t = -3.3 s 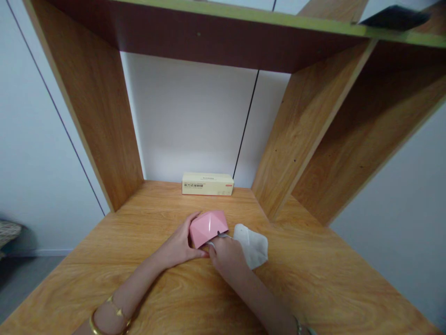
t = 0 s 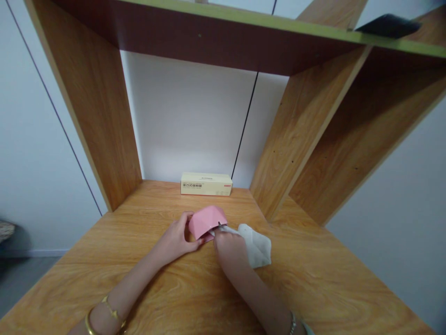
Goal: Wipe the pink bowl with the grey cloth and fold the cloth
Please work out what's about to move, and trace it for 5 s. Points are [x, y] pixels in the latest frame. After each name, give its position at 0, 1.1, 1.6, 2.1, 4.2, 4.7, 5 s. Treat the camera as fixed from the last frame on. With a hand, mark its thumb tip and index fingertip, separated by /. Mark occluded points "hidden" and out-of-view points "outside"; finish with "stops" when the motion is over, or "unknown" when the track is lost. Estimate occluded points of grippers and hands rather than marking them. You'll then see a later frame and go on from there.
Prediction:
pink faceted bowl: [207, 222] [192, 211] [184, 206] [199, 214] [248, 213] stops
light grey cloth: [254, 246] [251, 243] [219, 254] [207, 269] [259, 300] [255, 293] [255, 293]
left hand: [204, 241]/[198, 220] [187, 213]/[182, 217] [179, 208]/[181, 214] [188, 216]/[188, 217] [223, 304]/[247, 313] [221, 298]/[249, 299] [223, 314]/[250, 322]
right hand: [219, 237]/[216, 240] [222, 225]/[223, 223] [185, 269]/[189, 270] [213, 211]/[208, 210] unknown

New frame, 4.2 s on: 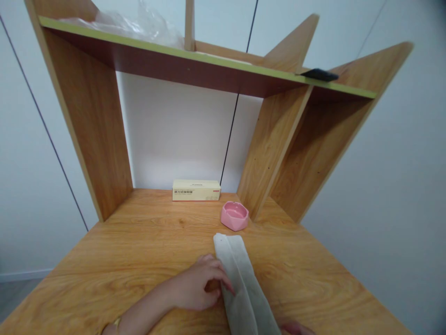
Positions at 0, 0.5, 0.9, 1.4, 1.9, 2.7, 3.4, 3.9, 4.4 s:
light grey cloth: [244, 288] [241, 283] [241, 283] [238, 268] [236, 266] [237, 244] [235, 239] [246, 242] [245, 243]
left hand: [213, 296]/[234, 300] [212, 291]/[236, 289] [214, 305]/[237, 308] [204, 276]/[225, 253] [206, 275]/[225, 262] [206, 274]/[225, 260] [206, 272]/[223, 262] [202, 266]/[212, 262] [189, 234]/[188, 243]

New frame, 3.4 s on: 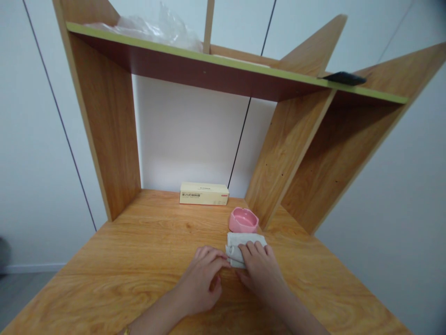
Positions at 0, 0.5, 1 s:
light grey cloth: [244, 248] [258, 253] [256, 254]
left hand: [214, 283]/[232, 273] [210, 276]/[221, 272] [197, 240]/[195, 249]
right hand: [238, 265]/[240, 255] [226, 263]/[229, 259] [201, 231]/[196, 241]

